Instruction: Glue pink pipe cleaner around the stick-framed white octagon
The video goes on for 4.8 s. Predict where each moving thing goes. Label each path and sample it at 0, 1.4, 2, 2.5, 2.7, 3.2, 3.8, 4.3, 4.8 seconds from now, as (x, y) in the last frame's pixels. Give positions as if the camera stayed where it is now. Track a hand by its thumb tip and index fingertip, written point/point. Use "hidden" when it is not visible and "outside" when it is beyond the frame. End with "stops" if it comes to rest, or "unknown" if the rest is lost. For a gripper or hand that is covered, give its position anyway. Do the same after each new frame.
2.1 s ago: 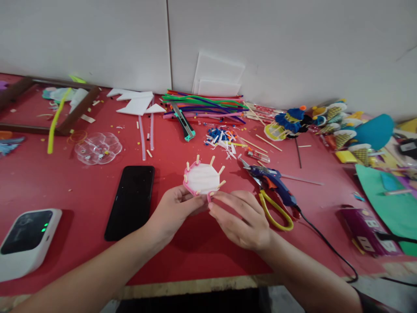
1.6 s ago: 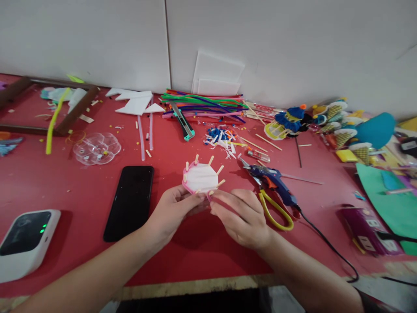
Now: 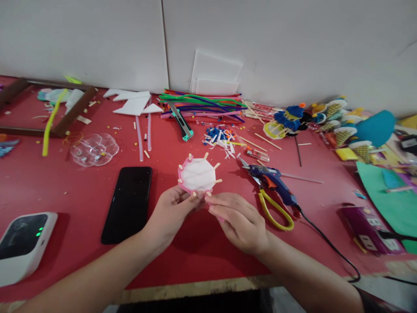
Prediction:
white octagon with wooden sticks: (198, 176) (206, 180) (210, 196) (209, 200) (209, 208) (210, 220) (211, 227) stops
pink pipe cleaner: (186, 188) (187, 196) (191, 206) (225, 205) (227, 212) (227, 218) (231, 214) stops
left hand: (207, 192)/(205, 192) (214, 204)/(213, 202) (188, 207)/(199, 173) (204, 204)/(212, 181) (201, 197)/(216, 189) (208, 199)/(219, 210) (221, 210)/(221, 215) (219, 208)/(216, 214) (220, 209)/(217, 216)
right hand: (218, 213)/(207, 213) (216, 206)/(214, 206) (228, 189)/(227, 194) (231, 193)/(231, 196) (227, 198)/(229, 198) (223, 209)/(227, 197) (224, 218)/(221, 214) (225, 216)/(221, 215) (225, 215)/(223, 213)

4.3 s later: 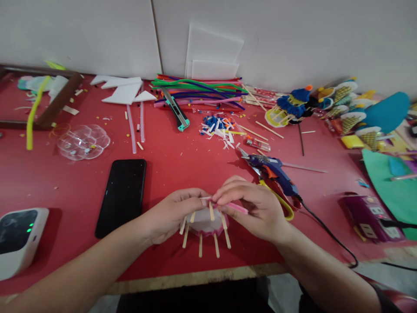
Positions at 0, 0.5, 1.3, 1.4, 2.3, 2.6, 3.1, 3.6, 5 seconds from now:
white octagon with wooden sticks: (206, 221) (206, 221) (208, 228) (208, 230) (207, 200) (205, 190) (204, 194) (204, 188) (192, 169)
pink pipe cleaner: (228, 206) (228, 205) (228, 204) (228, 204) (225, 215) (222, 206) (210, 213) (207, 211) (189, 191)
left hand: (215, 200)/(212, 207) (216, 202)/(213, 209) (219, 213)/(213, 218) (218, 215)/(213, 219) (180, 171)/(206, 177) (214, 225)/(205, 174) (214, 222)/(208, 172) (214, 220)/(199, 169) (208, 193)/(181, 151)
right hand: (221, 208)/(216, 208) (222, 207)/(219, 206) (221, 208)/(222, 204) (221, 210)/(221, 207) (228, 183)/(231, 177) (232, 180)/(237, 174) (225, 188)/(227, 185) (223, 188)/(227, 190) (222, 216)/(212, 196)

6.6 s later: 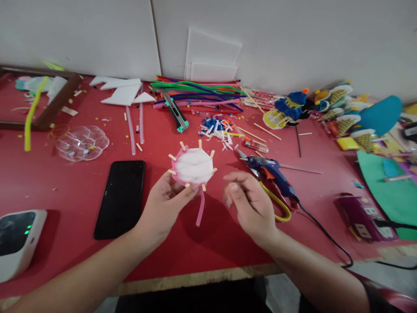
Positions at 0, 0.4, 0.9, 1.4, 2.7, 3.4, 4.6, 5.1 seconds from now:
white octagon with wooden sticks: (194, 167) (200, 172) (196, 171) (198, 175) (201, 177) (207, 174) (208, 164) (200, 154)
pink pipe cleaner: (180, 180) (186, 184) (182, 183) (183, 186) (186, 191) (190, 184) (190, 171) (183, 161)
left hand: (202, 185)/(194, 176) (210, 193)/(201, 181) (205, 187)/(197, 177) (206, 191)/(198, 184) (209, 198)/(202, 194) (206, 197)/(200, 175) (207, 195)/(197, 176) (208, 178)/(194, 166)
right hand: (228, 188)/(224, 184) (206, 209)/(211, 206) (220, 200)/(202, 193) (214, 201)/(205, 204) (218, 193)/(219, 193) (217, 197)/(216, 192) (212, 186)/(211, 183) (205, 175)/(203, 169)

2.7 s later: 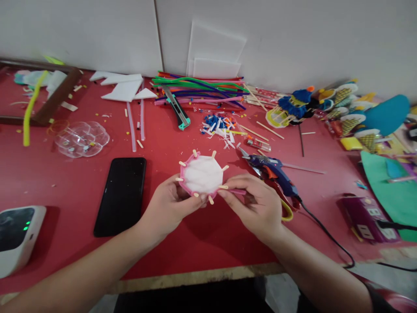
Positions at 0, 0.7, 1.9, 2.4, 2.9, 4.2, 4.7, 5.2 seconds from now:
white octagon with wooden sticks: (203, 175) (209, 171) (210, 161) (202, 151) (203, 158) (209, 159) (210, 163) (212, 159)
pink pipe cleaner: (188, 189) (191, 182) (192, 168) (184, 158) (185, 168) (189, 166) stops
left hand: (211, 196)/(203, 192) (208, 195)/(201, 173) (209, 193)/(198, 174) (210, 176)/(196, 163) (209, 184)/(199, 175) (210, 186)/(203, 179) (210, 189)/(205, 180) (209, 186)/(203, 173)
right hand: (220, 191)/(221, 192) (219, 195)/(218, 190) (214, 185)/(212, 181) (207, 172)/(205, 167) (208, 181)/(205, 177) (213, 184)/(210, 185) (218, 187)/(210, 187) (216, 185)/(212, 184)

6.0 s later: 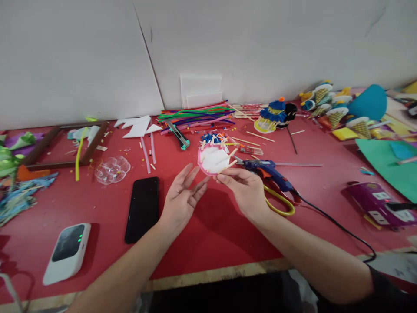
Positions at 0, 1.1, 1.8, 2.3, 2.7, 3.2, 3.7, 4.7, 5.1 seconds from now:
white octagon with wooden sticks: (214, 160) (204, 170) (203, 171) (201, 172) (202, 172) (204, 170) (200, 173) (199, 176) (198, 176)
pink pipe cleaner: (201, 167) (189, 179) (188, 179) (188, 181) (188, 182) (191, 180) (188, 183) (185, 188) (184, 188)
left hand: (197, 191)/(192, 167) (207, 188)/(200, 181) (207, 190)/(201, 183) (210, 191)/(202, 184) (209, 191)/(202, 184) (208, 191)/(190, 169) (210, 191)/(187, 166) (214, 195)/(193, 172) (214, 193)/(193, 172)
right hand: (217, 178)/(219, 173) (213, 187)/(207, 189) (212, 187)/(208, 189) (214, 188)/(212, 186) (219, 187)/(209, 188) (217, 183)/(210, 186) (216, 186)/(209, 188) (216, 195)/(212, 195) (218, 192)/(211, 192)

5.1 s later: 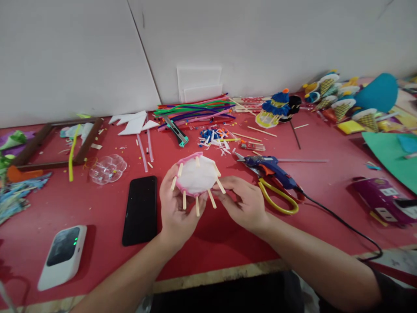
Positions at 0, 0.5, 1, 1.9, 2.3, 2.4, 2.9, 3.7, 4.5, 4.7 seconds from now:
pink pipe cleaner: (182, 189) (182, 189) (179, 190) (183, 189) (191, 190) (193, 191) (191, 190) (191, 189) (181, 196) (181, 198)
left hand: (214, 194)/(192, 172) (213, 193)/(189, 171) (205, 192)/(189, 173) (206, 190)/(184, 167) (210, 194)/(188, 166) (210, 194)/(188, 167) (209, 193)/(188, 171) (217, 199)/(194, 169) (206, 193)/(190, 177) (202, 195)/(179, 176)
right hand: (219, 192)/(211, 192) (216, 192)/(213, 191) (215, 191)/(213, 193) (212, 188)/(212, 190) (218, 191)/(212, 191) (218, 192)/(211, 192) (214, 197)/(205, 194) (205, 202)/(208, 203) (219, 197)/(215, 199) (215, 195)/(212, 197)

